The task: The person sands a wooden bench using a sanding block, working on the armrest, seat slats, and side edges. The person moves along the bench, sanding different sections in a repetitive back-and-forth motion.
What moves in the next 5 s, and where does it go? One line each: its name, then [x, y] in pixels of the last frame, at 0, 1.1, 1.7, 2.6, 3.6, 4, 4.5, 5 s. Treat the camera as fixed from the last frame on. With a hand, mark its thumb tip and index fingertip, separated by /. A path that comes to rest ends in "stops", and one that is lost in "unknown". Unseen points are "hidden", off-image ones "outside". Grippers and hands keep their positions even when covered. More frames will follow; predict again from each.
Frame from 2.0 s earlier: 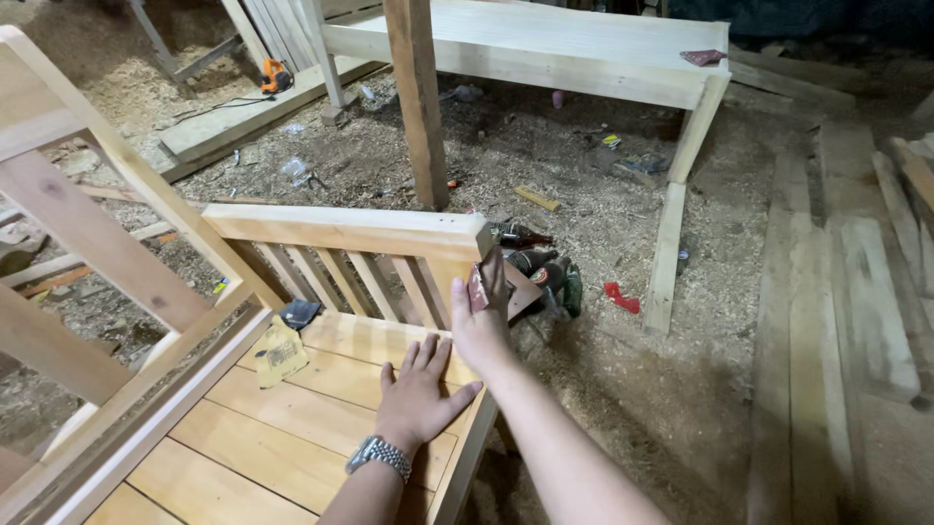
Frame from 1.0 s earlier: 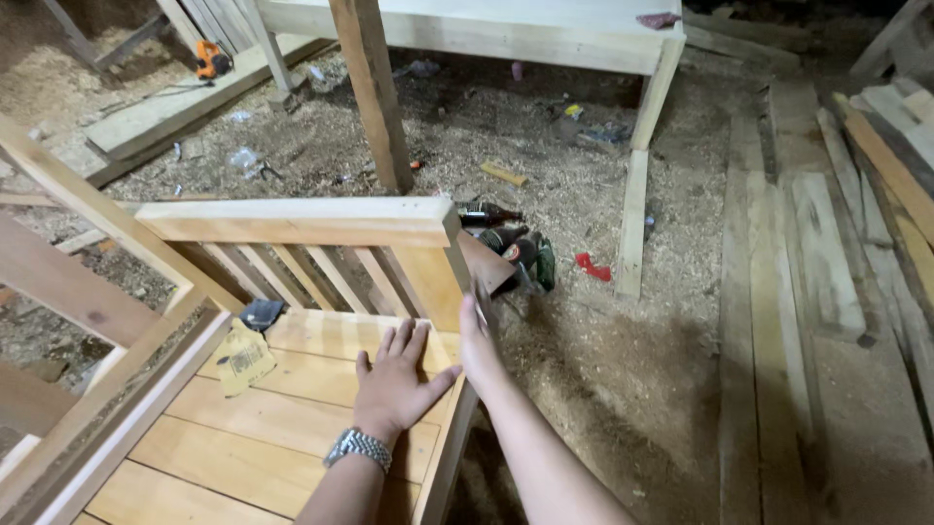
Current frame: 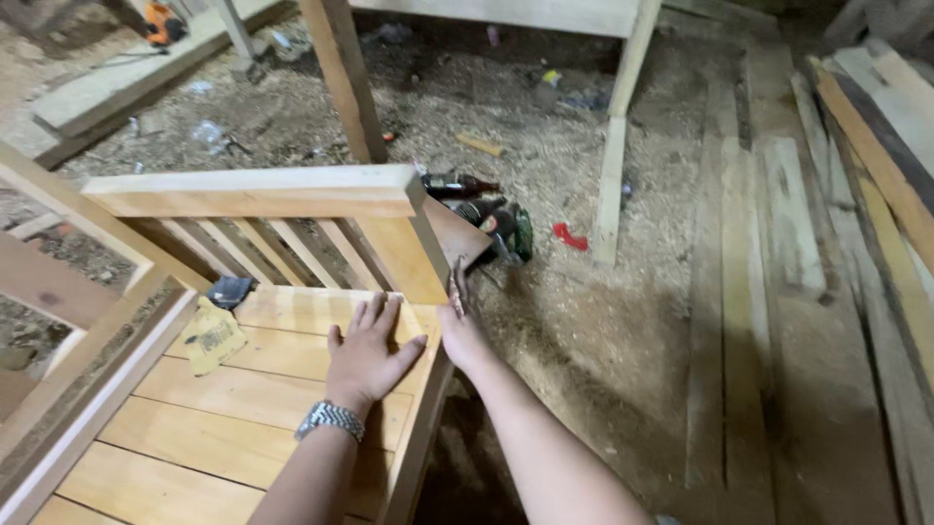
folded reddish-brown sandpaper: [458, 289] [478, 322] [473, 341] [443, 331] [400, 280] [424, 269] [435, 257] [436, 245]
left hand: [424, 342]/[393, 296] [426, 332]/[390, 293] [388, 309]/[374, 296] [388, 318]/[359, 317] [374, 317]/[356, 320] [402, 289]/[373, 299] [424, 280]/[387, 289] [433, 274]/[393, 274]
right hand: [437, 292]/[456, 256] [461, 311]/[449, 306] [456, 310]/[436, 316] [434, 315]/[402, 327] [373, 246]/[338, 264] [404, 230]/[373, 245] [404, 215]/[378, 235] [415, 215]/[385, 224]

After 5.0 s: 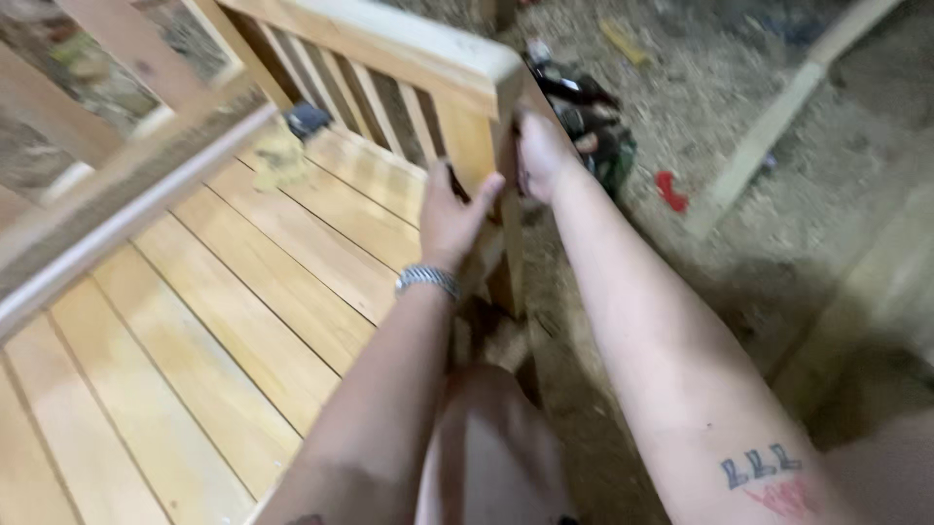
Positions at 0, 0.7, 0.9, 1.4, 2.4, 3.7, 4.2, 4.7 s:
folded reddish-brown sandpaper: [518, 149] [508, 198] [469, 189] [450, 206] [493, 232] [489, 276] [467, 284] [461, 262]
left hand: [501, 179]/[462, 164] [463, 174]/[438, 167] [453, 169]/[425, 160] [428, 180]/[398, 168] [445, 190]/[401, 191] [451, 190]/[405, 190] [457, 188]/[411, 186] [443, 191]/[400, 191]
right hand: [509, 106]/[474, 105] [504, 169]/[469, 167] [460, 164]/[429, 171] [457, 199]/[419, 200] [485, 228]/[442, 220] [493, 273]/[462, 270] [478, 284]/[463, 282] [461, 248]/[431, 262]

